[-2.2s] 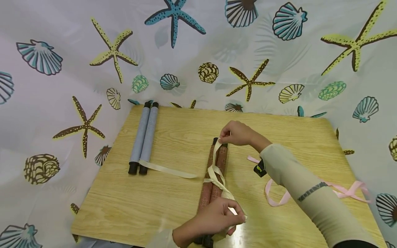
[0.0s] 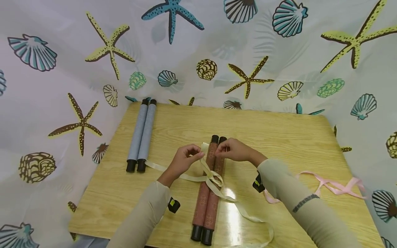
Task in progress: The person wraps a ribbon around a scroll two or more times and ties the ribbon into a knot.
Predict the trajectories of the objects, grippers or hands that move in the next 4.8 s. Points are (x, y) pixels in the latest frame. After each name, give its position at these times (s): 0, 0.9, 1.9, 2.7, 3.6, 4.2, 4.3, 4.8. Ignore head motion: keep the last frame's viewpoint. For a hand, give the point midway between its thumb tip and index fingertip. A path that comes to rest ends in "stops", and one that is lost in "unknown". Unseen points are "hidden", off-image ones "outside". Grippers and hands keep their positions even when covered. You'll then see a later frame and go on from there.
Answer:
left hand: (204, 153) (204, 154) (204, 154) (200, 153) (196, 153) (194, 154) stops
right hand: (216, 155) (215, 173) (214, 182) (219, 177) (230, 171) (239, 169) (242, 168) (245, 168)

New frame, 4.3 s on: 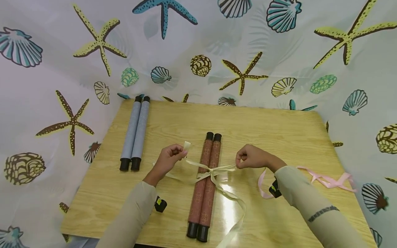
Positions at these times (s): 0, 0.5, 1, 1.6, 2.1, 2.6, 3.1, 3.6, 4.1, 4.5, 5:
left hand: (188, 152) (187, 154) (185, 157) (183, 160) (182, 162) (180, 161) (183, 155) (183, 153) (191, 183) (198, 194) (204, 195)
right hand: (236, 165) (240, 165) (244, 167) (250, 170) (252, 171) (252, 171) (252, 170) (247, 166) (234, 182) (214, 196) (217, 194)

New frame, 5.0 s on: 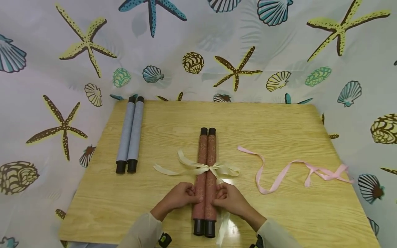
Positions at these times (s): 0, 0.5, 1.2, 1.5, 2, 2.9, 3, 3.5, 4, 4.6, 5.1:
red-brown scroll: (206, 178) (234, 160) (296, 108) (294, 123) (287, 128) (283, 131) (284, 133) stops
cream ribbon: (209, 168) (237, 149) (299, 97) (296, 114) (288, 121) (288, 125) stops
pink ribbon: (297, 161) (297, 161) (297, 161) (297, 161) (297, 161) (297, 161) (297, 161) (297, 161) (298, 182) (289, 190) (274, 189)
left hand: (201, 194) (228, 176) (287, 130) (287, 138) (280, 142) (275, 144) (275, 144) (255, 147) (245, 157) (227, 166) (198, 178)
right hand: (214, 193) (242, 176) (302, 126) (300, 136) (291, 141) (287, 143) (286, 145) (313, 147) (314, 174) (313, 183) (314, 186)

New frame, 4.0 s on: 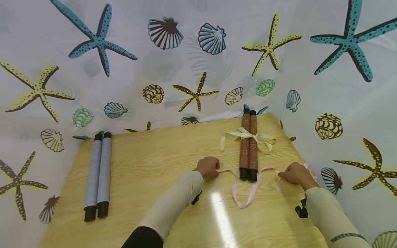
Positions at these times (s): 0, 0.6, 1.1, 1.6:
pink ribbon: (256, 185) (244, 196) (228, 198) (216, 197)
left hand: (217, 170) (200, 182) (172, 200) (145, 217)
right hand: (279, 175) (279, 184) (281, 187) (284, 195)

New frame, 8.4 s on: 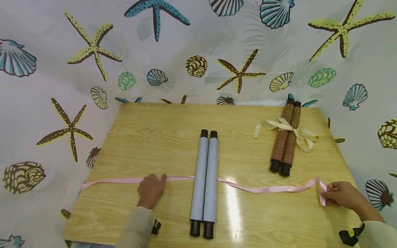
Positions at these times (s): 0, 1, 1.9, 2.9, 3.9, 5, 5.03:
left hand: (166, 179) (119, 147) (181, 116) (213, 126) (211, 126) (215, 129) (215, 129)
right hand: (317, 190) (302, 169) (235, 120) (217, 121) (222, 123) stops

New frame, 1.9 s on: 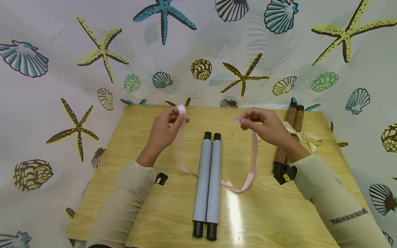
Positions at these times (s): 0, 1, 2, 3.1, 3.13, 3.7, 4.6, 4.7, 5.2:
left hand: (187, 117) (218, 127) (216, 127) (220, 130) (220, 130) (212, 131) (190, 129) (188, 129) (179, 127)
right hand: (240, 121) (222, 122) (227, 124) (225, 124) (226, 124) (237, 124) (244, 133) (244, 133) (248, 132)

